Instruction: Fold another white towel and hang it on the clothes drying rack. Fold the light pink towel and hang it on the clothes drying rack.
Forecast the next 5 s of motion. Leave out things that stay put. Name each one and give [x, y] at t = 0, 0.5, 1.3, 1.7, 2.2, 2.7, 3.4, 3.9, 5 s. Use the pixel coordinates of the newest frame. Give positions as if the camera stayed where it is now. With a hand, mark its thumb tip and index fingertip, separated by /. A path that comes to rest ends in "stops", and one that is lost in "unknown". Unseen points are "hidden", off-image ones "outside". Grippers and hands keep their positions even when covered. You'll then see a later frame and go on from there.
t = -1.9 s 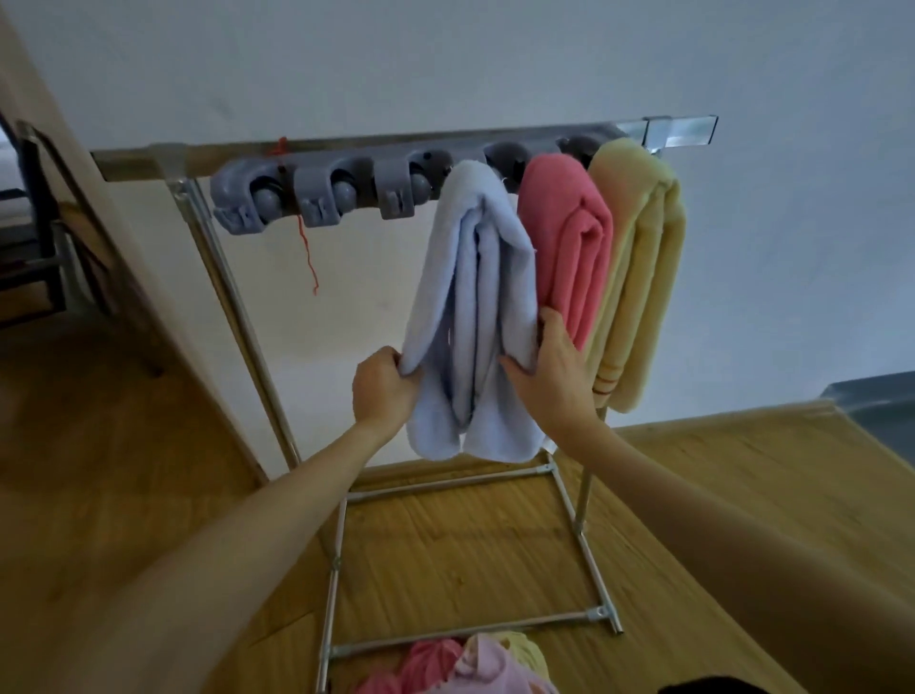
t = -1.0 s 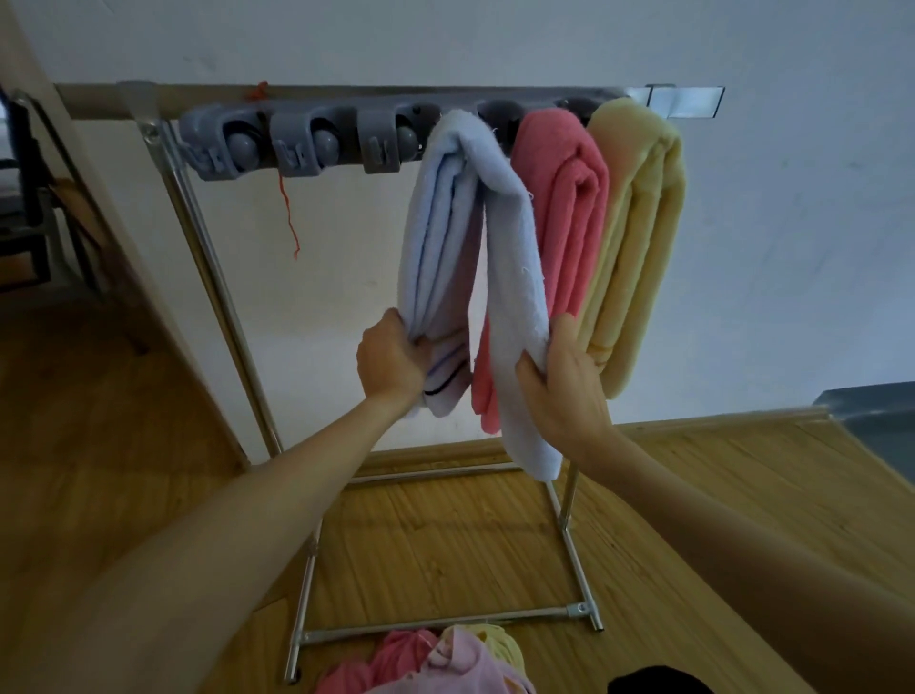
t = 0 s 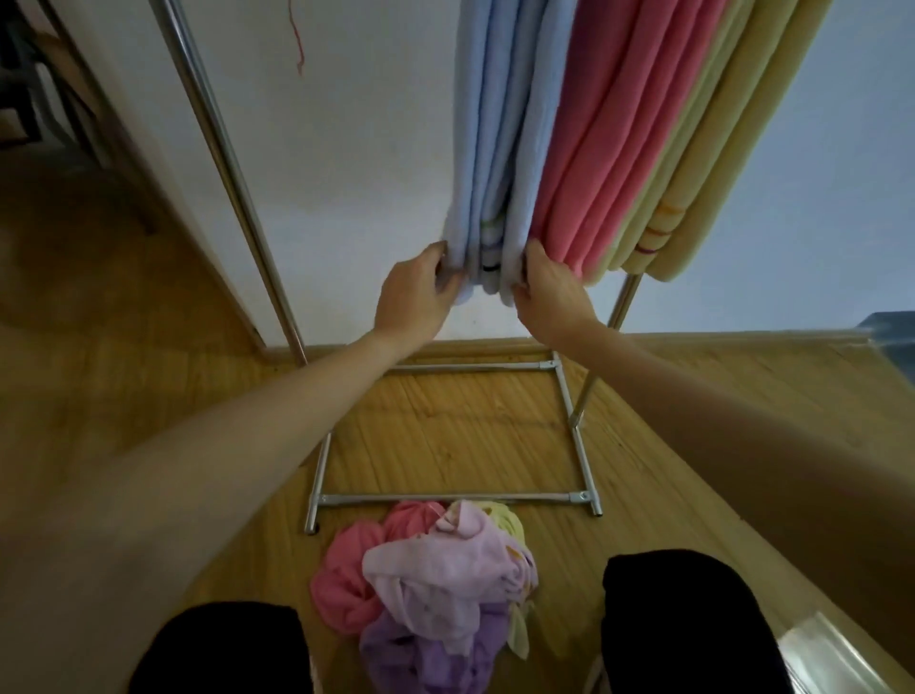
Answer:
bluish-white towel: [500, 122] [504, 65] stops
light pink striped towel: [450, 572] [450, 572] [433, 553] [431, 551] [444, 581] [463, 631] hidden hidden outside
left hand: [463, 265]/[457, 258] [398, 523]/[402, 505] [397, 573]/[401, 568] [416, 561]/[406, 561] [416, 580]/[389, 585] [319, 513]/[298, 517] [568, 456]/[550, 435] [476, 328]/[422, 359] [426, 568]/[434, 555]
right hand: [520, 284]/[524, 253] [494, 552]/[489, 518] [450, 582]/[446, 557] [458, 555]/[465, 556] [526, 526]/[528, 540] [621, 525]/[615, 553] [551, 611]/[471, 543] [394, 563]/[467, 558] [610, 354]/[558, 353]

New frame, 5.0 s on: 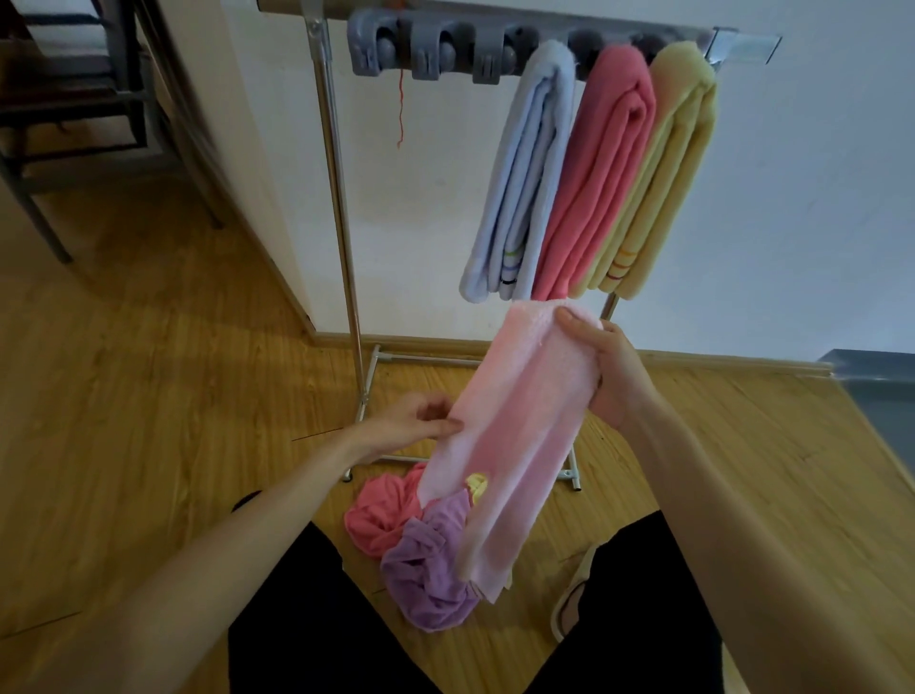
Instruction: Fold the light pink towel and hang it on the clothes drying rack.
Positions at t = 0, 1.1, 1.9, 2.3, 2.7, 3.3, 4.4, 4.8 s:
light pink striped towel: [522, 415] [485, 443] [433, 428] [439, 441] [443, 449] [470, 445] [474, 465] [484, 466]
left hand: [463, 426]/[466, 424] [438, 343]/[411, 373] [397, 298]/[419, 336] [390, 300]/[416, 329] [377, 329]/[399, 351] [410, 323]/[405, 328] [435, 419]/[487, 415] [463, 435]/[489, 431]
right hand: [552, 312]/[534, 315] [580, 337]/[576, 354] [468, 439]/[453, 433] [420, 452]/[437, 433] [496, 397]/[498, 403] [554, 360]/[556, 357] [534, 347]/[517, 345] [527, 354]/[514, 349]

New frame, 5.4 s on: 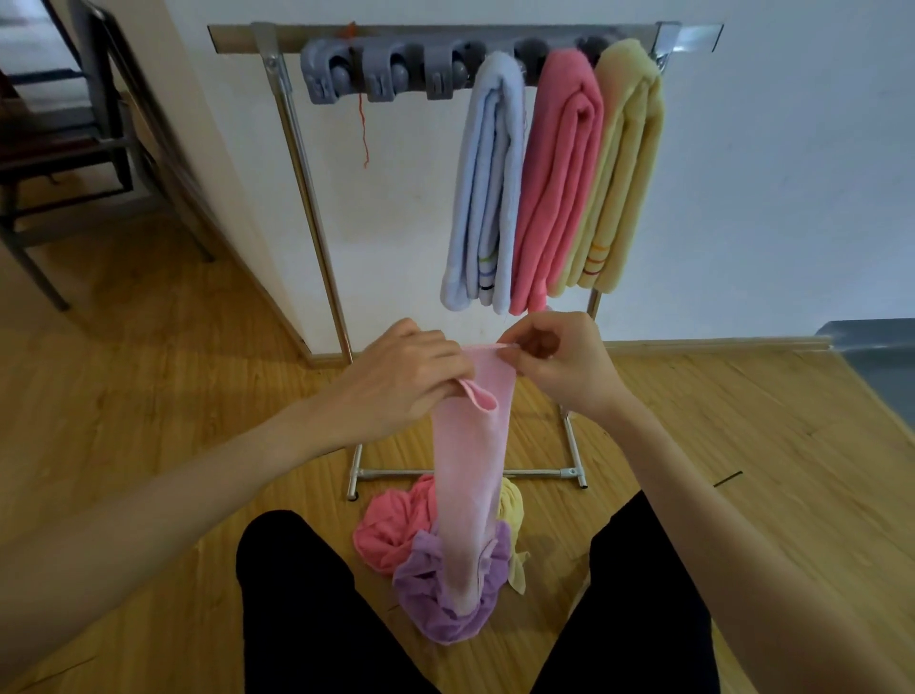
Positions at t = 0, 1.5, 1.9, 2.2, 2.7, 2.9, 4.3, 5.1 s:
light pink striped towel: [469, 472] [485, 440] [474, 442] [489, 425] [451, 450] [455, 453] [426, 248] [407, 169]
left hand: [471, 382]/[465, 384] [488, 332]/[484, 285] [455, 476]/[453, 440] [470, 478]/[465, 469] [468, 414]/[464, 423] [479, 409]/[477, 421] [374, 168]/[378, 129] [403, 97]/[408, 33]
right hand: [504, 352]/[498, 345] [517, 319]/[513, 314] [502, 341]/[497, 334] [559, 320]/[554, 309] [555, 470]/[550, 467] [530, 454]/[532, 465] [450, 180]/[431, 151] [431, 144]/[456, 73]

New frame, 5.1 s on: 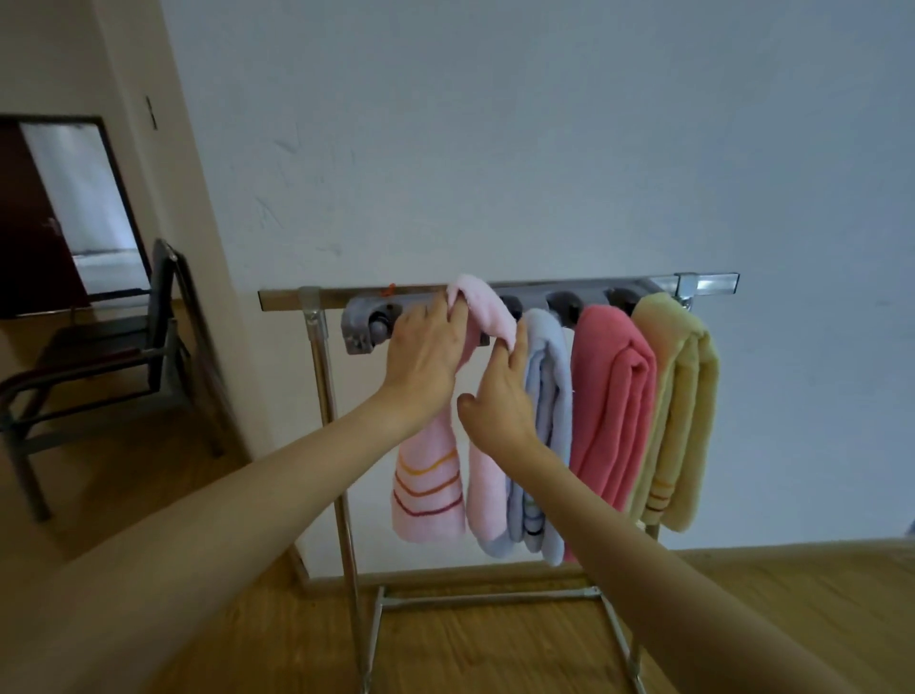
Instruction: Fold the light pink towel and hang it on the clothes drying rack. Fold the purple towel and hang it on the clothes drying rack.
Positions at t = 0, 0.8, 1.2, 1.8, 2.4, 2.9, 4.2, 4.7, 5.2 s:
light pink striped towel: [446, 422] [472, 428] [456, 459] [464, 505] [458, 571] hidden hidden [500, 488] [500, 488]
left hand: [443, 352]/[450, 299] [448, 380]/[471, 345] [456, 397]/[463, 376] [458, 502]/[459, 502] [450, 554]/[451, 522] outside outside outside outside
right hand: [474, 398]/[498, 331] [497, 430]/[505, 370] [507, 439]/[495, 399] [491, 496]/[503, 500] [485, 531]/[494, 506] outside outside outside outside

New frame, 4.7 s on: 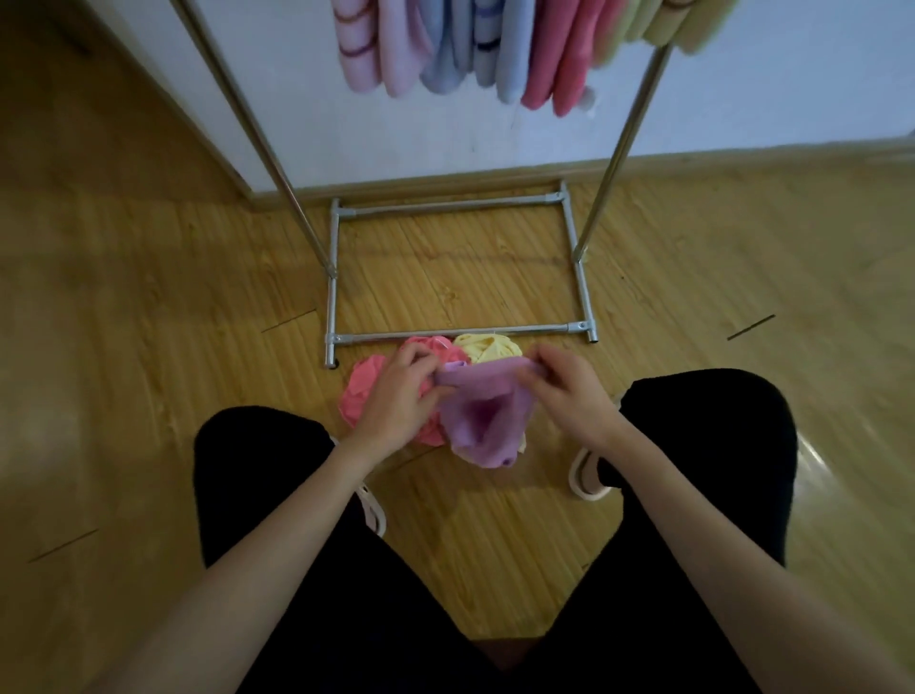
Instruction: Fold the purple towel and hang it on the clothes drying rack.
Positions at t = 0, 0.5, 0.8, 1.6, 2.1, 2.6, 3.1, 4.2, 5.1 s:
purple towel: [486, 408] [499, 385] [456, 396] [421, 448] [438, 397] [462, 347] [512, 446] [491, 525] [491, 449]
left hand: [452, 390]/[443, 380] [409, 312]/[385, 346] [326, 206]/[347, 236] [289, 148]/[322, 142] [272, 103]/[299, 102] unknown
right hand: [521, 373]/[527, 380] [603, 270]/[599, 280] [614, 268]/[594, 251] [485, 444]/[491, 417] [559, 330]/[571, 333] outside outside [626, 54]/[590, 20] outside

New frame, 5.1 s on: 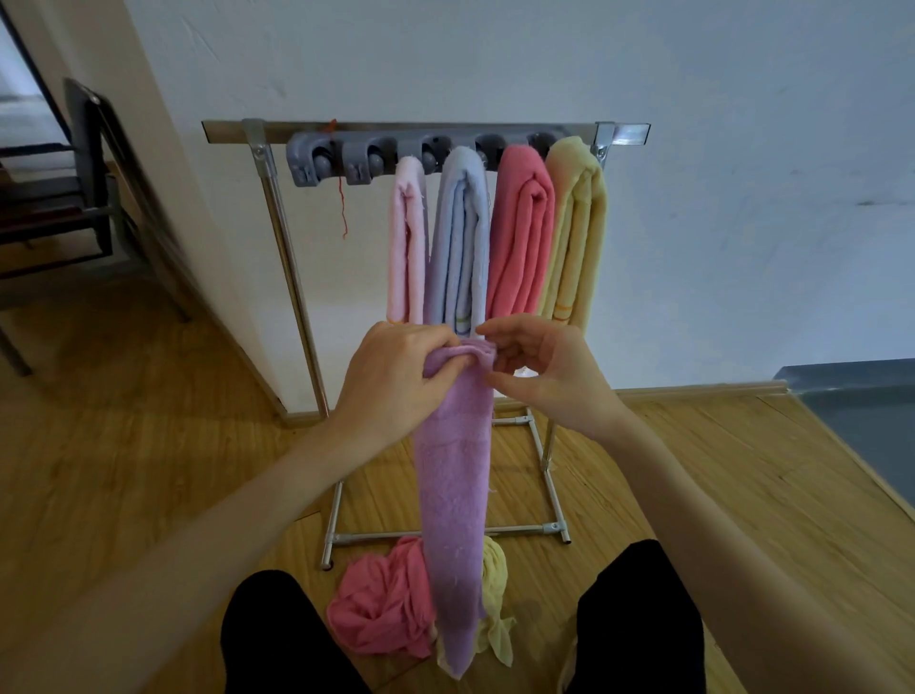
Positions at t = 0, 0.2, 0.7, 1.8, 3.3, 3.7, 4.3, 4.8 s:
purple towel: [455, 494] [463, 477] [470, 457] [448, 469] [400, 319] [392, 148] [395, 261] [385, 269]
left hand: [475, 351]/[466, 348] [483, 341]/[474, 329] [454, 435]/[429, 368] [466, 431]/[458, 439] [354, 334]/[377, 310] [332, 151]/[359, 130] [366, 199]/[377, 179] [387, 230]/[397, 200]
right hand: [487, 373]/[480, 332] [499, 348]/[494, 313] [499, 342]/[505, 315] [564, 499]/[567, 486] [477, 307]/[416, 331] [458, 155]/[435, 155] [413, 190]/[420, 162] [424, 224]/[421, 206]

